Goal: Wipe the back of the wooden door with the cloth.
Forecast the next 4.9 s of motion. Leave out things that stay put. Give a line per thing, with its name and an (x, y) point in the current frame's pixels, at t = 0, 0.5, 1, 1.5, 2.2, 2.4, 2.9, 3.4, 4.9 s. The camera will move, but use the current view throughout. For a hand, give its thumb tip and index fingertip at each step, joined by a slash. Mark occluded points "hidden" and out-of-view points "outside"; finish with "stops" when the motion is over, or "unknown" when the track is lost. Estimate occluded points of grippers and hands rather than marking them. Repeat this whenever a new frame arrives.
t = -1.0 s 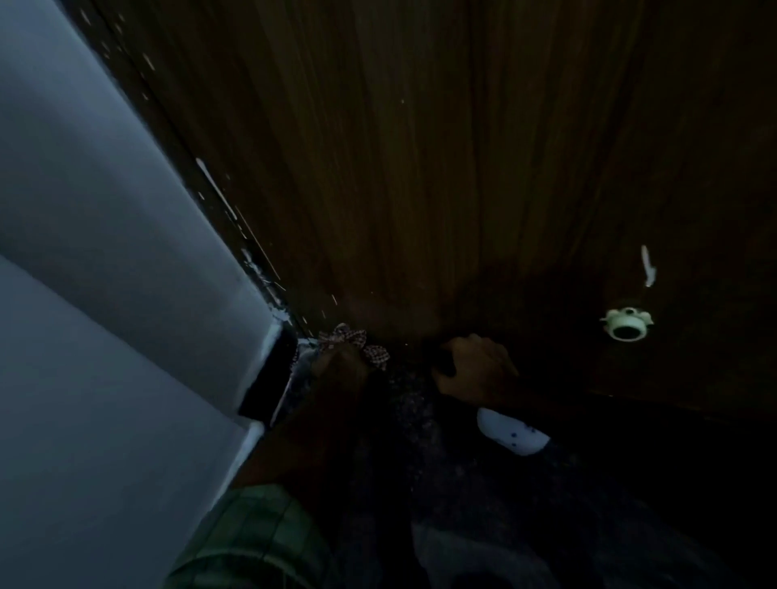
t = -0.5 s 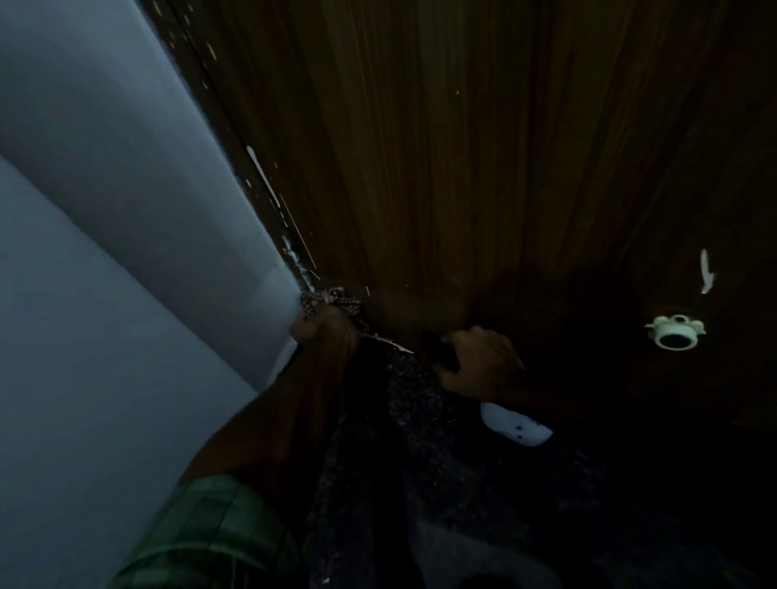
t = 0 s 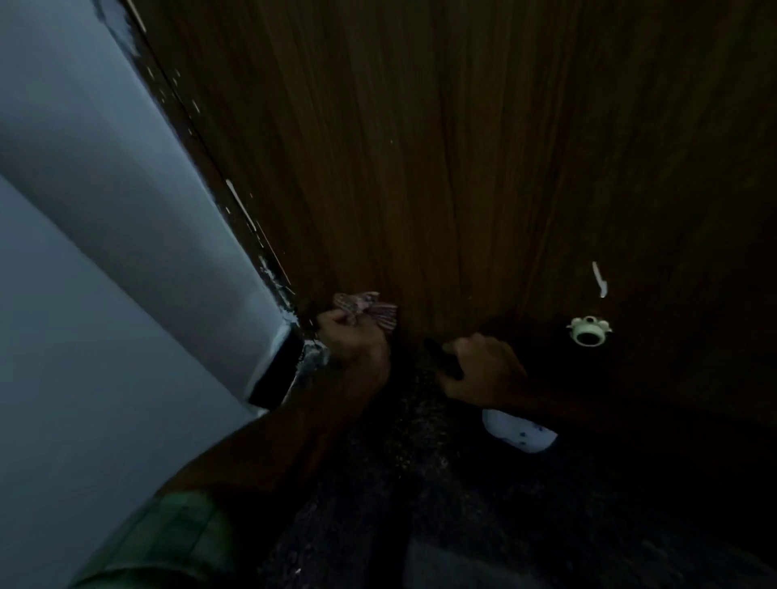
red checkered cloth: (367, 310) (503, 325) (501, 335) (500, 344) hidden hidden hidden hidden hidden
white spray bottle with black trigger: (505, 410) (627, 451) (552, 430) (605, 423) hidden hidden hidden hidden hidden
left hand: (351, 313)/(348, 315) (469, 341)/(487, 329) unknown
right hand: (428, 373)/(441, 361) (539, 391)/(552, 388) (484, 373)/(496, 378) (527, 355)/(536, 354) unknown

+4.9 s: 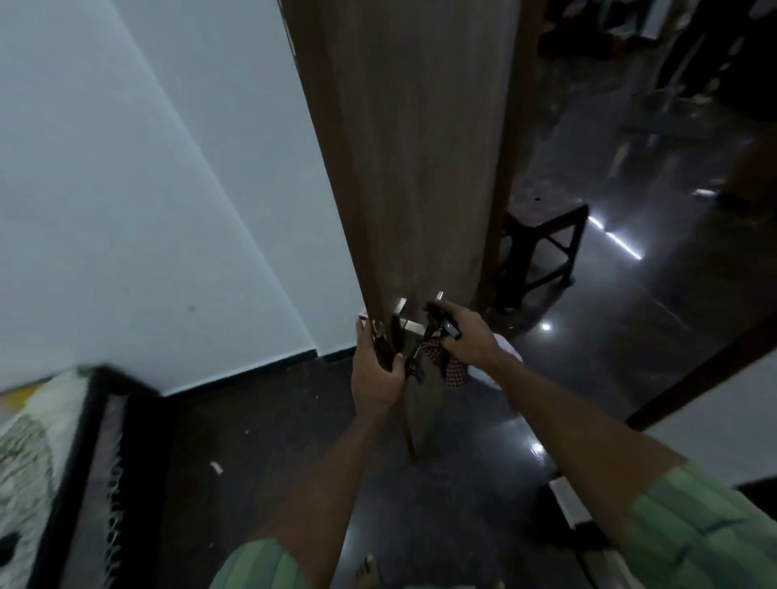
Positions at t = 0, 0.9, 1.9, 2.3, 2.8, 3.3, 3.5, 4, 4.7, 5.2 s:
red checkered cloth: (447, 362) (384, 308) (381, 265) (411, 271) (518, 280) (631, 270) (668, 275) (719, 250) (635, 206) (561, 176)
white spray bottle with black trigger: (484, 358) (424, 290) (411, 252) (433, 251) (515, 254) (604, 245) (633, 250) (693, 233) (643, 202) (590, 151)
brown wooden door: (415, 170) (371, 169) (312, 208) (315, 214) (320, 268) (381, 295) (400, 304) (427, 282) (450, 237) (450, 237)
left hand: (400, 356)/(366, 321) (380, 329)/(375, 330) (347, 280)/(332, 282) (386, 291)/(371, 295) (484, 334)/(468, 342) (628, 309)/(607, 334) (646, 309)/(641, 330) (688, 287)/(687, 307) (637, 198)/(620, 206) (557, 165)/(546, 176)
right hand: (446, 342)/(432, 304) (393, 308)/(360, 277) (378, 255)/(363, 246) (412, 265)/(391, 258) (507, 270)/(482, 268) (634, 256)/(595, 279) (672, 265)/(634, 280) (719, 244)/(689, 246) (632, 198)/(616, 201) (571, 142)/(569, 141)

